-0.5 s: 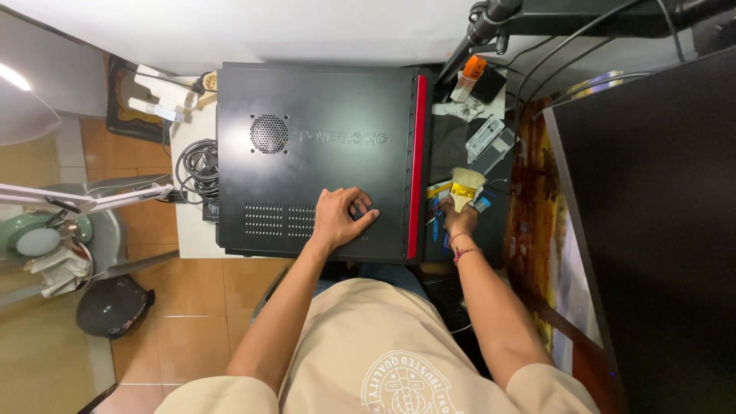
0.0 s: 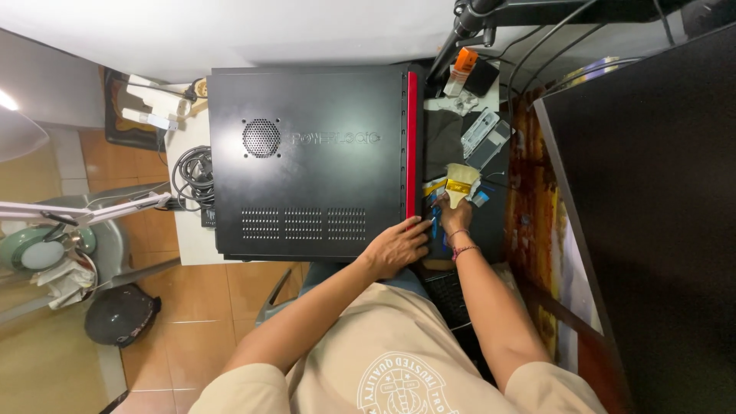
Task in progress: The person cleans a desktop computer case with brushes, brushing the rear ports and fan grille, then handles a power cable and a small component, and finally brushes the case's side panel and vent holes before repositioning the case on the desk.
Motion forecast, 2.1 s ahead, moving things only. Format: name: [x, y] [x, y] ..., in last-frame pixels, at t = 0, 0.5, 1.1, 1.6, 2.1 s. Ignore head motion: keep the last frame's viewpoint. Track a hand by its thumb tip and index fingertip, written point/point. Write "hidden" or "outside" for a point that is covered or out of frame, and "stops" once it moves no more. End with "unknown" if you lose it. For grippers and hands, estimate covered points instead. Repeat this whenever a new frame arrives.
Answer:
wide yellow paintbrush: [459, 186] [463, 187] [477, 185] [384, 180] [294, 179]
red toothbrush: hidden hidden [452, 202] [352, 202] [287, 205]
left hand: [406, 266]/[424, 250] [408, 259]/[419, 249] [435, 246]/[436, 228] [345, 190]/[359, 187] [276, 191]/[284, 184]
right hand: [439, 197]/[443, 197] [445, 195]/[446, 195] [450, 194]/[449, 197] [372, 203]/[377, 190] [292, 200]/[291, 181]

